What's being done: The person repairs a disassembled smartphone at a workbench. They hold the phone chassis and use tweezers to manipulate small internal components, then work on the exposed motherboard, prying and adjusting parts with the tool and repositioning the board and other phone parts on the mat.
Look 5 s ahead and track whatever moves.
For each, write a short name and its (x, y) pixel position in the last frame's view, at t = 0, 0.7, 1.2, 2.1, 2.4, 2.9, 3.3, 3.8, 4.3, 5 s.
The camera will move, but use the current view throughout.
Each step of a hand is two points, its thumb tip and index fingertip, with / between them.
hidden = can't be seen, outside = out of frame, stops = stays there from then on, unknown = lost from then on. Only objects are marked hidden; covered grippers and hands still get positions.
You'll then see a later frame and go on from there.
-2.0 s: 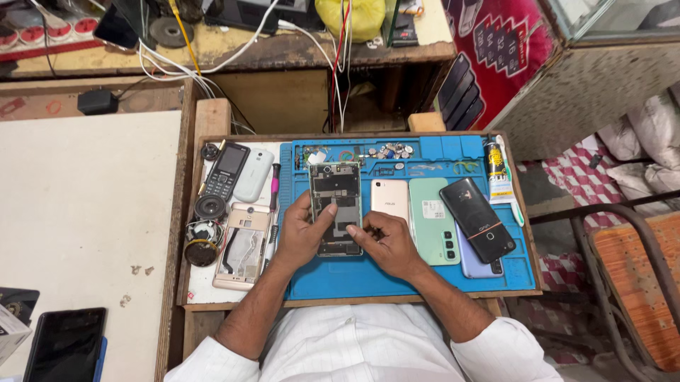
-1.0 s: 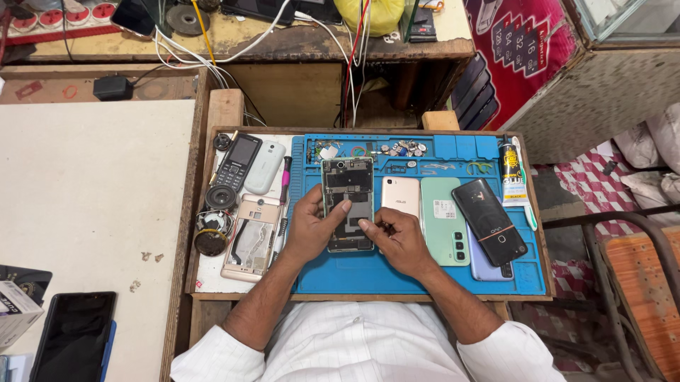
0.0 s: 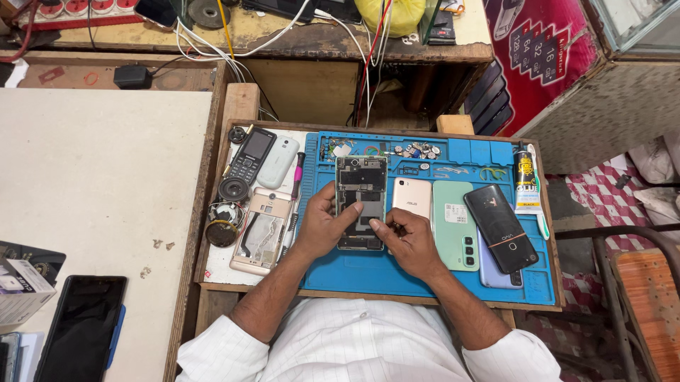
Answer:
opened smartphone chassis: (360, 203) (372, 199) (371, 178) (383, 196) (387, 196) (389, 190) (394, 206) (395, 214) stops
rose-gold tweezers: hidden hidden hidden (400, 168) (403, 168) (427, 172) (478, 191) (421, 221) (420, 222) (422, 217)
left hand: (359, 206)/(361, 191) (349, 192)/(349, 166) (347, 187)/(339, 162) (369, 224)/(354, 163) (373, 223)/(360, 164) (344, 181)/(344, 153) (373, 205)/(365, 163) (389, 236)/(373, 173) (392, 243)/(371, 172) (395, 239)/(374, 172)
right hand: (374, 224)/(384, 238) (398, 210)/(395, 223) (413, 202)/(401, 208) (434, 200)/(417, 203) (438, 201)/(420, 200) (448, 193)/(437, 188) (483, 208)/(480, 195) (420, 225)/(421, 214) (417, 223)/(418, 216) (420, 220)/(420, 221)

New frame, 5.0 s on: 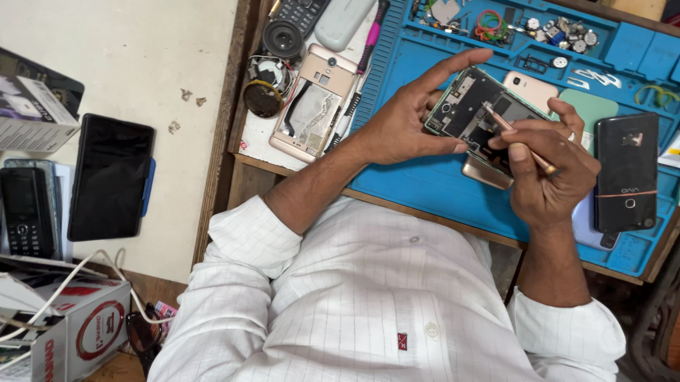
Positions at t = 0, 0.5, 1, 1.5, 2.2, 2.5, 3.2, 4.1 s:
opened smartphone chassis: (487, 121) (445, 108) (418, 117) (424, 116) (429, 117) (431, 117) (430, 124) (430, 124)
rose-gold tweezers: (516, 136) (590, 114) (575, 56) (560, 71) (539, 90) (531, 98) (503, 82) (489, 85)
small circuit board component: (507, 25) (507, 25) (507, 25) (512, 25) (507, 25) (494, 106) (470, 101) (464, 108)
green rubber band: hidden hidden hidden hidden (507, 14) (501, 92) (491, 93) (499, 63)
left hand: (466, 154)/(474, 56) (434, 73)/(431, 31) (433, 79)/(426, 65) (439, 75)/(434, 59) (441, 79)/(435, 51) (443, 82)/(436, 52) (456, 116)/(457, 103) (444, 118)/(450, 96)
right hand: (513, 139)/(509, 139) (594, 124)/(579, 107) (534, 79)/(540, 69) (494, 33)/(508, 9) (504, 33)/(512, 6) (500, 115)/(506, 92) (487, 109)/(486, 102) (461, 125)/(475, 95)

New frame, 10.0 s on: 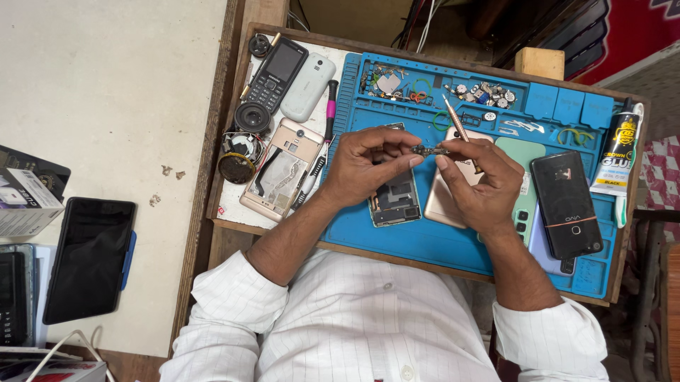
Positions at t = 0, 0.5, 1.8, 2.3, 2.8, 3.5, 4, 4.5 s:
rose-gold tweezers: (460, 129) (442, 137) stops
right hand: (439, 160)/(448, 144) (430, 163)/(433, 149) (433, 156)/(429, 149) (425, 162)/(422, 151) (427, 164)/(424, 156) (434, 158)/(430, 159) (426, 159)/(424, 151) (436, 154)/(431, 157)

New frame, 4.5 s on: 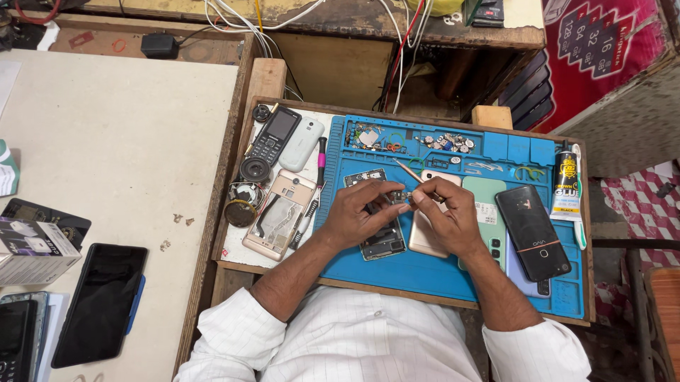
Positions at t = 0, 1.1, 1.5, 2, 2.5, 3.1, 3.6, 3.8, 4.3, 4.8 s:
left hand: (403, 211)/(401, 185) (402, 211)/(401, 201) (395, 199)/(394, 197) (392, 194)/(393, 196) (385, 188)/(399, 190) (397, 198)/(399, 194) (397, 195)/(396, 195) (396, 188)/(392, 201) (397, 194)/(396, 199) (396, 198)/(399, 202)
right hand: (417, 195)/(414, 198) (409, 201)/(411, 198) (411, 198)/(410, 201) (400, 211)/(404, 187) (404, 210)/(410, 190) (406, 208)/(410, 191) (407, 204)/(407, 191) (406, 205)/(406, 192) (405, 205)/(408, 182) (401, 211)/(405, 189)

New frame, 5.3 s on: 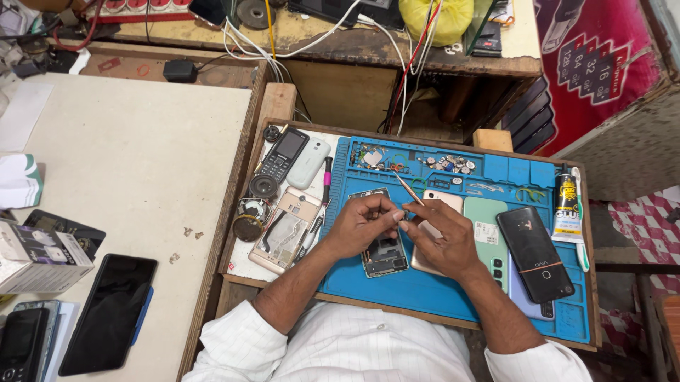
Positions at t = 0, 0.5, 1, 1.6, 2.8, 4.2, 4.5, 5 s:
rose-gold tweezers: (415, 196) (413, 200) (413, 202) (423, 197) (417, 207) (432, 191) (432, 188) (422, 195)
left hand: (397, 215)/(398, 220) (400, 217)/(399, 221) (397, 217)/(397, 219) (394, 210)/(393, 219) (397, 210)/(397, 222) (402, 213)/(409, 208) (400, 212)/(409, 205) (404, 216)/(411, 213)
right hand: (404, 227)/(407, 205) (401, 229)/(406, 208) (401, 227)/(405, 211) (406, 227)/(414, 208) (409, 225)/(409, 213) (419, 218)/(427, 208) (419, 220)/(427, 203) (420, 220)/(421, 212)

